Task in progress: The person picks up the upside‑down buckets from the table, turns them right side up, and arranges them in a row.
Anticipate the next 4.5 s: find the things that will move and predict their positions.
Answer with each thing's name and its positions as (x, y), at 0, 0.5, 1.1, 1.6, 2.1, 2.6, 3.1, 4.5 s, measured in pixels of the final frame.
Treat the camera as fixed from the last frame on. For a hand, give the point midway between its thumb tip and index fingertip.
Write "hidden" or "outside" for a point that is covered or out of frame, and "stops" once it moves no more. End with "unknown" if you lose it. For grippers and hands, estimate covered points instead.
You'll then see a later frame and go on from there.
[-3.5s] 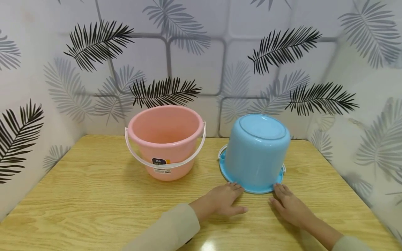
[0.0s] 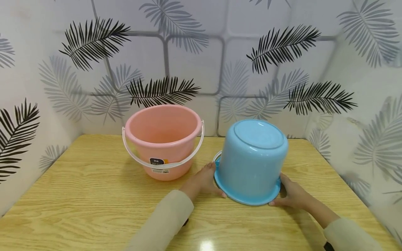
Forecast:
blue plastic bucket: (252, 162) (252, 163) (251, 165) (252, 159) (252, 143) (254, 139) stops
left hand: (220, 173) (221, 172) (220, 174) (219, 169) (220, 157) (219, 150) (219, 148) (217, 133)
right hand: (267, 180) (268, 182) (268, 184) (273, 181) (277, 166) (281, 162) (285, 158) (291, 143)

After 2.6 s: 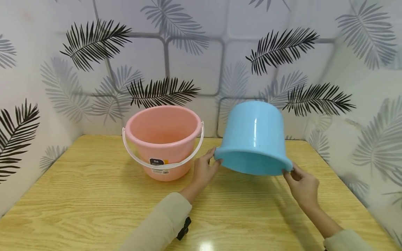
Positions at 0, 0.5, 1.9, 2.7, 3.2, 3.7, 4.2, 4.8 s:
left hand: (219, 151) (219, 148) (217, 133) (217, 129) (219, 131) (221, 131) (223, 131) (224, 128)
right hand: (280, 162) (285, 158) (290, 144) (290, 136) (291, 135) (287, 135) (286, 133) (285, 129)

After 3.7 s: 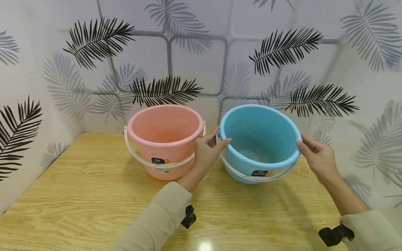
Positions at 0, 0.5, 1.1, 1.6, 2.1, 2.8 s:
right hand: (290, 136) (289, 134) (287, 130) (287, 129) (286, 128) (285, 126)

